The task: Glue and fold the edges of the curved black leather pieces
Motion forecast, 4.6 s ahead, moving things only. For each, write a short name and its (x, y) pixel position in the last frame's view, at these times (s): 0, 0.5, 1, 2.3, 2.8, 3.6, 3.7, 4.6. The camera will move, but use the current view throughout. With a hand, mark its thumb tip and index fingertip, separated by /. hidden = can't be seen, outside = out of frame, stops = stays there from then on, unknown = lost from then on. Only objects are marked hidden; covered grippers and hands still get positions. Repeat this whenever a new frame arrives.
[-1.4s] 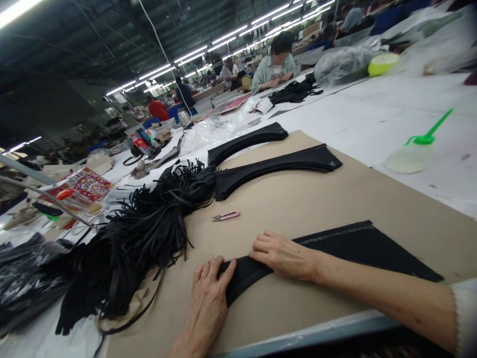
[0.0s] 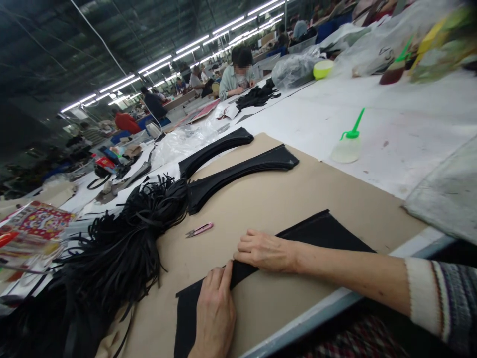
curved black leather piece: (250, 263) (252, 261) (252, 260) (249, 265) (247, 266) (252, 263) (253, 262) (267, 254)
left hand: (222, 283)/(233, 261) (224, 282)/(238, 260) (236, 272)/(248, 254) (255, 258)/(266, 243) (261, 258)/(273, 240) (268, 248)/(282, 234) (277, 244)/(288, 230) (291, 238)/(305, 220)
right hand: (243, 260)/(246, 260) (260, 251)/(263, 254) (259, 254)/(261, 254) (279, 245)/(280, 245) (288, 237)/(289, 238) (305, 230)/(301, 230) (305, 229)/(303, 231) (323, 218)/(317, 220)

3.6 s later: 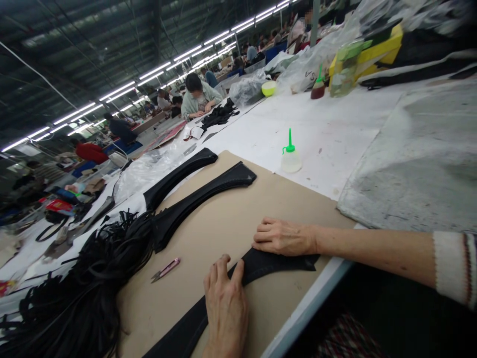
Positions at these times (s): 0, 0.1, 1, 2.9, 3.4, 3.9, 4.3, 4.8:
curved black leather piece: (212, 300) (213, 299) (227, 286) (231, 281) (222, 288) (199, 239) (197, 189) (195, 188)
left hand: (230, 277)/(243, 257) (238, 271)/(249, 251) (252, 260)/(262, 238) outside/(161, 339) outside (122, 277)/(124, 268) (148, 221)/(145, 217) (152, 218)/(146, 216)
right hand: (261, 249)/(259, 249) (261, 249)/(261, 249) (275, 234)/(272, 235) unknown

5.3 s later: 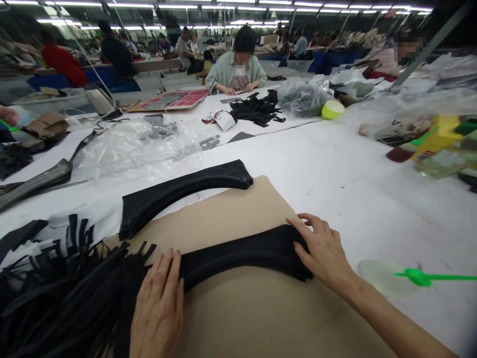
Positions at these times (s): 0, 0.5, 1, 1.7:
left hand: (179, 281)/(179, 252) (215, 262)/(216, 239) stops
right hand: (297, 238)/(287, 220) (274, 230)/(271, 233) (279, 234)/(279, 240) (277, 231)/(266, 224)

